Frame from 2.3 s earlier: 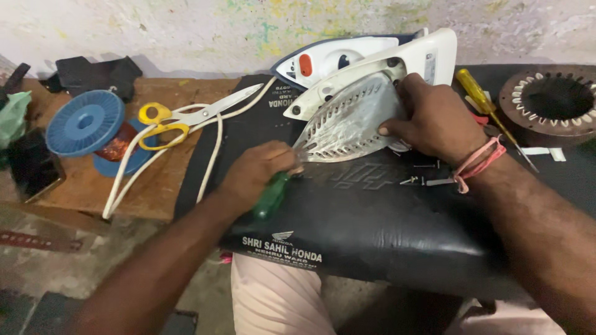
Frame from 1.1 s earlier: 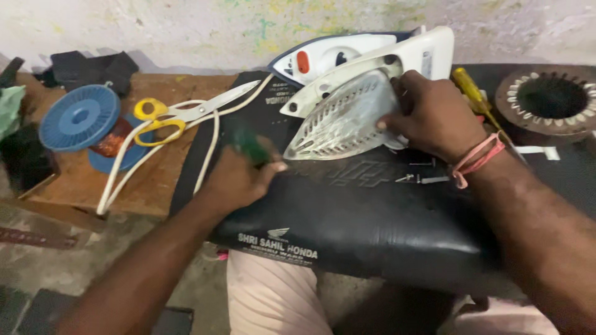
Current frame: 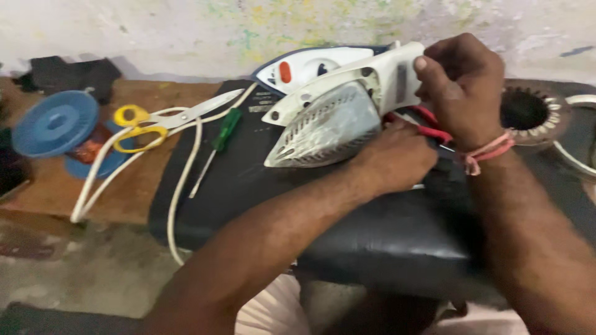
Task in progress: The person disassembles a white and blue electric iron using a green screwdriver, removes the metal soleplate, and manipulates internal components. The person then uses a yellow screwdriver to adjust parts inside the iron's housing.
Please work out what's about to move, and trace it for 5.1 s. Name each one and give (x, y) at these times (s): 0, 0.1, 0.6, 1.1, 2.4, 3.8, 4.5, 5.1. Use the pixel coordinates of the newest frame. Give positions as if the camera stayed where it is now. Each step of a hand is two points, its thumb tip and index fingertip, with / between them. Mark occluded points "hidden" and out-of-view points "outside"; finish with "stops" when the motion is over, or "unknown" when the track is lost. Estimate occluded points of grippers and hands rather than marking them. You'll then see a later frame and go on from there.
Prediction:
metal iron soleplate: (328, 130) (328, 130) (328, 130) (325, 130) (324, 130) (325, 131) (280, 129) (280, 129)
folded piece of sandpaper: hidden hidden (287, 129) (289, 145) (298, 152) (285, 160) (291, 115) (316, 132)
left hand: (415, 165)/(413, 163) (421, 159)/(419, 156) (280, 148)/(276, 138) (282, 158)/(267, 145) (300, 159)/(284, 137) (299, 168)/(294, 131) (282, 127)/(281, 121) (295, 138)/(291, 135)
right hand: (418, 62)/(427, 63) (418, 60)/(428, 65) (365, 106)/(377, 97) (353, 131)/(368, 101) (354, 130)/(369, 106) (357, 132)/(372, 103) (315, 149)/(306, 118) (339, 130)/(336, 124)

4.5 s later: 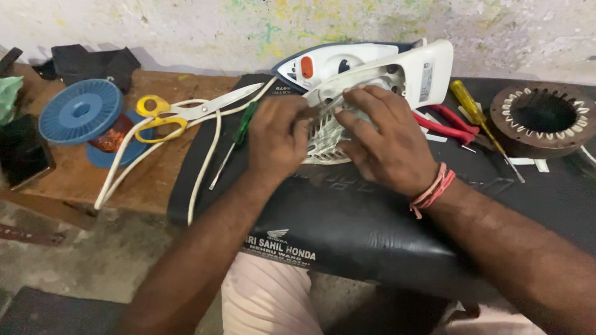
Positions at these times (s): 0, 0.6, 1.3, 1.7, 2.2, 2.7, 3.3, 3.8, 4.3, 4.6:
metal iron soleplate: (332, 135) (332, 135) (332, 135) (316, 125) (336, 102) (321, 104) (332, 122) (353, 110) (332, 125) (351, 107)
folded piece of sandpaper: (321, 109) (345, 127) (327, 135) hidden hidden hidden hidden hidden hidden hidden
left hand: (309, 120)/(309, 114) (324, 132)/(320, 129) (323, 124)/(318, 122) (324, 131)/(317, 106) (321, 143)/(323, 111) stops
right hand: (344, 144)/(339, 112) (368, 126)/(367, 119) (344, 151)/(333, 137) (368, 126)/(361, 98) (333, 145)/(323, 126) (351, 128)/(351, 101) (355, 127)/(350, 103) (351, 141)/(338, 119) (357, 128)/(350, 109) (344, 147)/(329, 121)

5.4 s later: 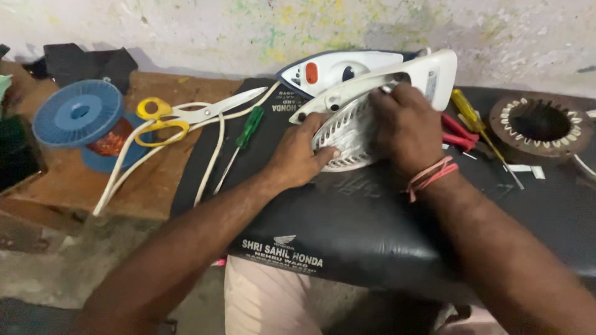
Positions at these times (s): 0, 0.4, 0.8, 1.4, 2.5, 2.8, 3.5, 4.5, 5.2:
metal iron soleplate: (352, 133) (349, 135) (366, 121) (352, 130) (357, 133) (364, 134) (370, 131) (373, 132) (377, 133)
left hand: (332, 154)/(327, 122) (332, 152)/(328, 119) (333, 152)/(330, 118) (332, 151)/(329, 117) (334, 150)/(331, 113) (354, 184)/(357, 136) (373, 180)/(372, 118) (380, 178)/(385, 116) (386, 178)/(389, 120)
right hand: (363, 136)/(355, 113) (367, 134)/(357, 108) (358, 144)/(351, 127) (366, 136)/(360, 116) (455, 90)/(455, 91) (495, 87)/(505, 82) (395, 129)/(403, 119) (404, 127)/(403, 117) (405, 128)/(403, 119)

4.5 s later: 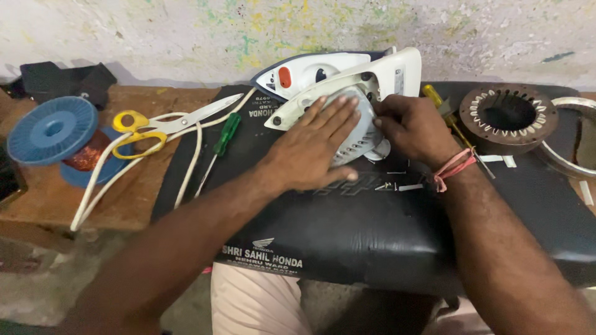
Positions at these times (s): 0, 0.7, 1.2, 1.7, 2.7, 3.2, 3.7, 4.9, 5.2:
metal iron soleplate: (349, 130) (353, 130) (331, 136) (333, 133) (342, 137) (341, 138) (338, 135) (344, 151) (348, 160)
round white dial knob: (378, 150) (378, 150) (378, 150) (378, 150) (378, 150) (373, 145) (430, 164) stops
left hand: (357, 175)/(358, 114) (364, 174)/(363, 117) (272, 157)/(266, 145) (305, 155)/(291, 144) (304, 160)/(297, 148) (305, 162)/(298, 149) (305, 159)/(295, 147) (304, 177)/(303, 160) (304, 192)/(315, 171)
right hand: (379, 123)/(377, 113) (381, 124)/(379, 116) (376, 125)/(376, 115) (374, 134)/(375, 121) (389, 136)/(388, 126) (366, 156)/(380, 126) (343, 182)/(341, 157) (395, 176)/(397, 159) (401, 195)/(396, 182)

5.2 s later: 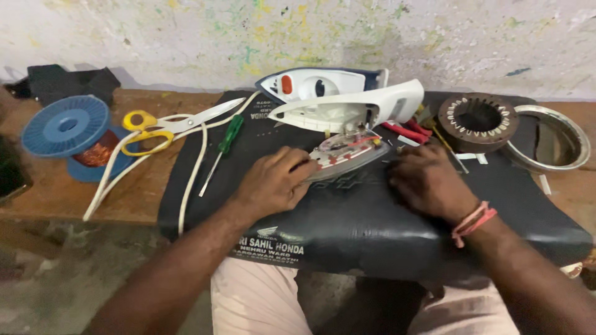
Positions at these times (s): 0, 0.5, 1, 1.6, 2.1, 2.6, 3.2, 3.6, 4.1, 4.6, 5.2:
metal iron soleplate: (345, 154) (328, 155) (335, 154) (330, 157) (332, 153) (330, 155) (338, 149) (336, 146) (334, 147) (315, 162) (305, 166)
folded piece of sandpaper: (425, 115) hidden hidden (461, 104) hidden hidden hidden hidden hidden (341, 152) (282, 154)
left hand: (305, 185)/(315, 165) (284, 184)/(297, 163) (321, 184)/(311, 147) (306, 190)/(302, 162) (313, 186)/(306, 157) (317, 189)/(306, 149) (313, 188)/(306, 142) (314, 186)/(305, 139) (315, 187)/(304, 139) (281, 148)/(274, 131) (269, 172)/(263, 165)
right hand: (391, 187)/(386, 176) (435, 137)/(441, 127) (427, 114)/(427, 110) (469, 106)/(474, 99) (351, 187)/(333, 167) (341, 186)/(327, 171) (317, 185)/(309, 174) (321, 185)/(308, 174) (322, 185)/(314, 172) (343, 134)/(340, 125) (310, 161)/(310, 150)

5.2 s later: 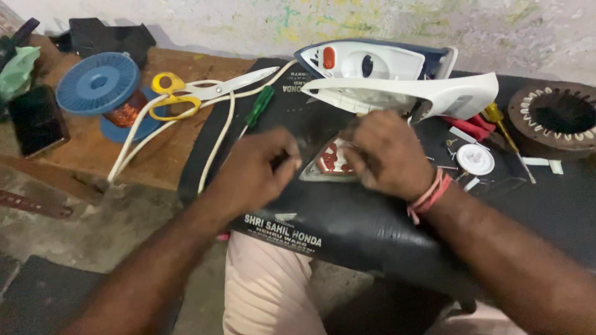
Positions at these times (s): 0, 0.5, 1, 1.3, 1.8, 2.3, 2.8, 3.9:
green-handled screwdriver: (249, 125) (249, 125) (249, 125) (249, 125) (249, 125) (255, 121) (257, 128) (275, 192)
metal iron soleplate: (337, 158) (370, 137) (377, 139) stops
left hand: (296, 159)/(289, 150) (305, 188)/(315, 168) (307, 187)/(311, 173) (313, 184)/(319, 172) (301, 129)/(293, 104) (248, 133)/(242, 114) (296, 141)/(295, 139) (305, 175)/(303, 171)
right hand: (343, 152)/(346, 140) (335, 171)/(332, 156) (337, 177)/(337, 157) (335, 177)/(334, 158) (336, 176)/(336, 159) (334, 185)/(331, 155) stops

